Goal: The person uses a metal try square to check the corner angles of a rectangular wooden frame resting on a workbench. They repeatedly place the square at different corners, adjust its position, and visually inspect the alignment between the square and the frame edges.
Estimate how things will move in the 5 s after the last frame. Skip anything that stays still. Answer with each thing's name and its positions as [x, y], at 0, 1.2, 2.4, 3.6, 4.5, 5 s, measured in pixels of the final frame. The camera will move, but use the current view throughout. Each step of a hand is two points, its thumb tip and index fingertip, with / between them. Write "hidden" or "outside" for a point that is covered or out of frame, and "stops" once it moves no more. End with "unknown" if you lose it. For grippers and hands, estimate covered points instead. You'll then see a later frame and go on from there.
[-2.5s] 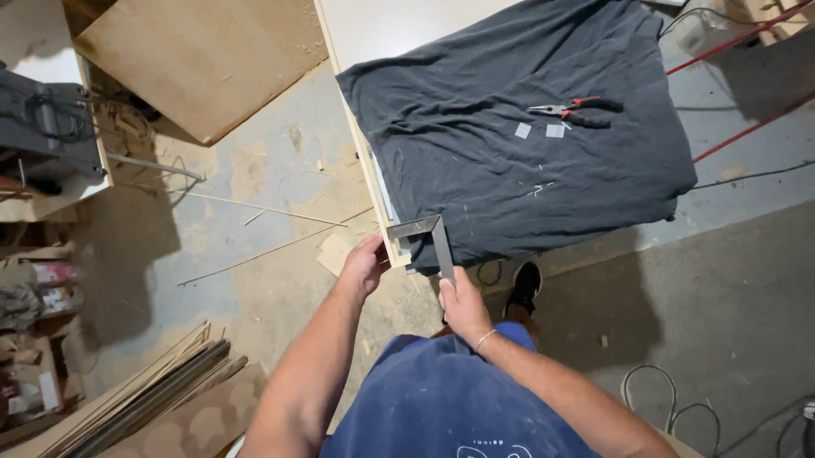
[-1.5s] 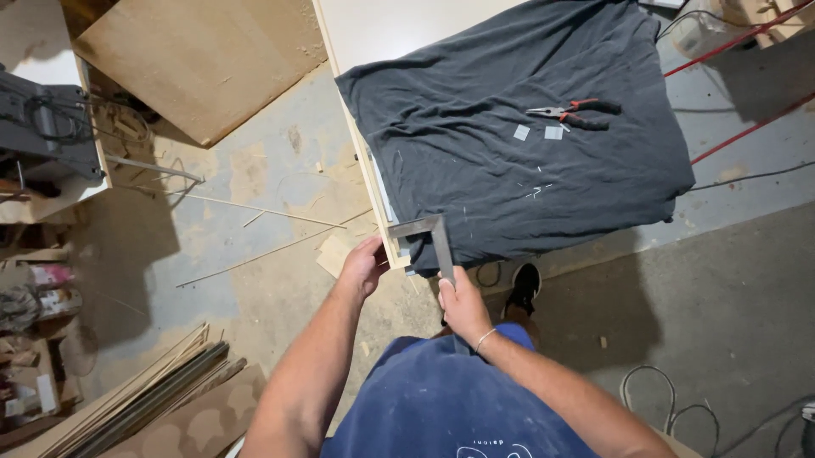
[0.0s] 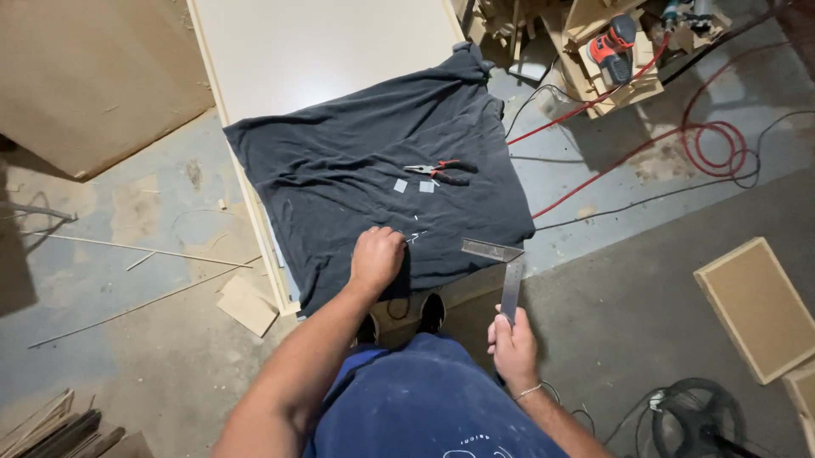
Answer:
metal try square: [513, 276] [538, 238] [524, 216] [455, 231] [378, 205] [292, 181]
left hand: [399, 245]/[398, 247] [413, 243]/[414, 240] [295, 208]/[297, 193] [275, 151]/[276, 150] [242, 164]/[237, 171] [237, 158]/[229, 168]
right hand: [501, 317]/[495, 312] [531, 280]/[524, 276] [515, 257]/[511, 256] [442, 272]/[438, 267] [378, 247]/[372, 243] [297, 210]/[293, 208]

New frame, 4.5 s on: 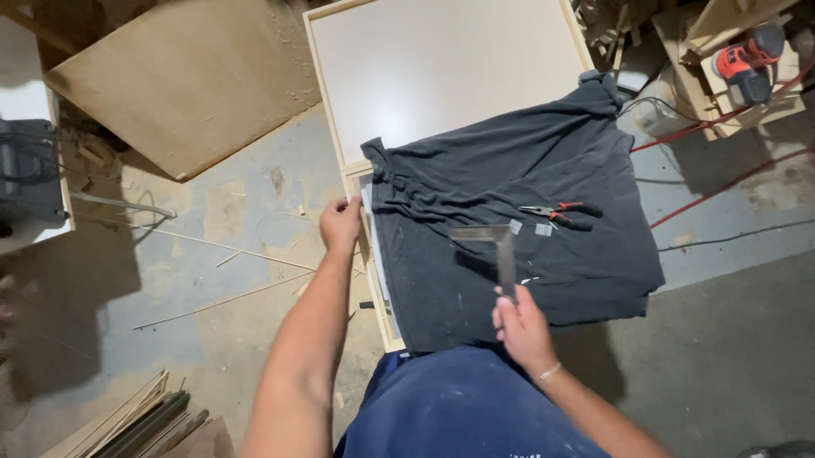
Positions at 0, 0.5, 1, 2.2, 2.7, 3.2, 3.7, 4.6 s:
metal try square: [506, 254] [414, 222] [414, 216] [405, 207] stops
right hand: [504, 300]/[495, 293] [419, 253]/[413, 249] [415, 250]/[409, 245] [408, 237]/[402, 234] [405, 243]/[399, 241] [407, 242]/[404, 240] [405, 240]/[402, 239] [401, 244]/[398, 244]

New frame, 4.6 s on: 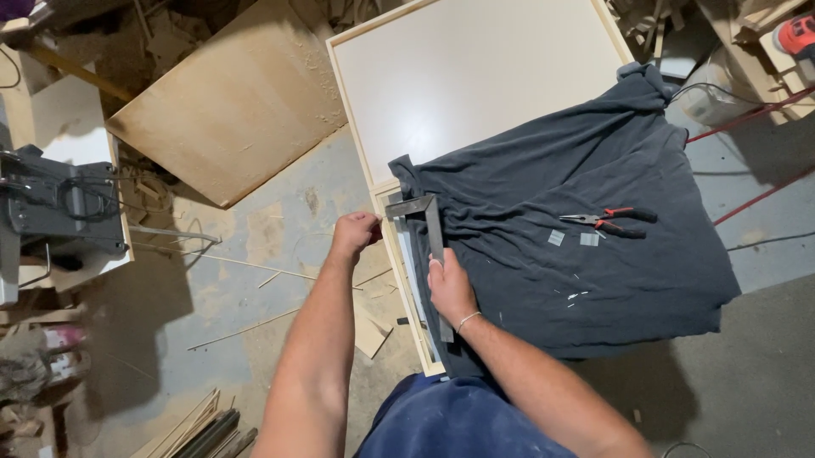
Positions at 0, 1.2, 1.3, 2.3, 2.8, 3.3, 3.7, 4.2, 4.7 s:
metal try square: [434, 229] [440, 231] [433, 230] [443, 234] [428, 234] [440, 237] [457, 250] [468, 237] [486, 259]
left hand: [380, 219]/[382, 221] [377, 223]/[379, 222] [376, 221]/[379, 220] [380, 223]/[381, 222] [380, 222]/[382, 220] [383, 221]/[384, 222] [391, 244]/[375, 226] [444, 336]/[437, 284] [436, 363]/[438, 359]
right hand: [434, 263]/[431, 263] [435, 263]/[433, 261] [432, 263]/[430, 261] [434, 268]/[431, 267] [428, 269]/[426, 269] [435, 271]/[434, 266] [458, 295]/[464, 265] [462, 297]/[472, 260] [473, 326]/[489, 290]

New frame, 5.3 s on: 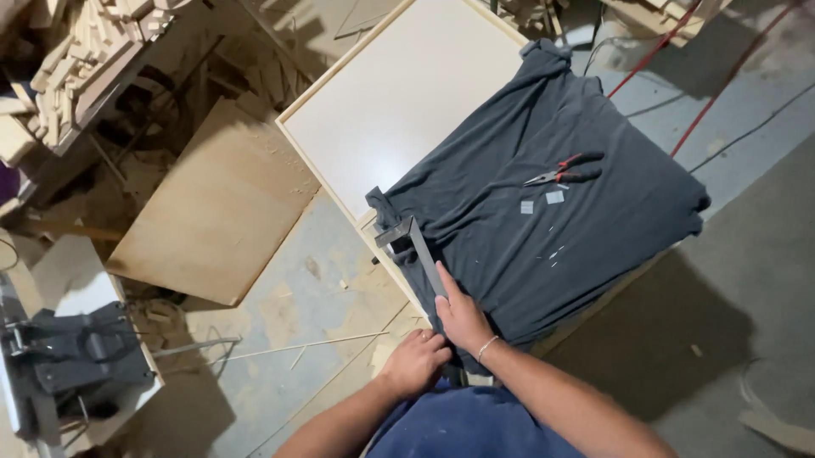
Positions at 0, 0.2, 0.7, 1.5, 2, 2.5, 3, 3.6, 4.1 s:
left hand: [443, 364]/[441, 362] [433, 341]/[424, 344] [410, 269]/[385, 263] [413, 270]/[369, 252] stops
right hand: [441, 300]/[439, 262] [429, 302]/[432, 266] [424, 306]/[428, 270] [430, 305]/[435, 269] [430, 300]/[428, 264] [430, 301]/[427, 264] [430, 300]/[428, 264] [433, 297]/[430, 261] [435, 294]/[432, 260]

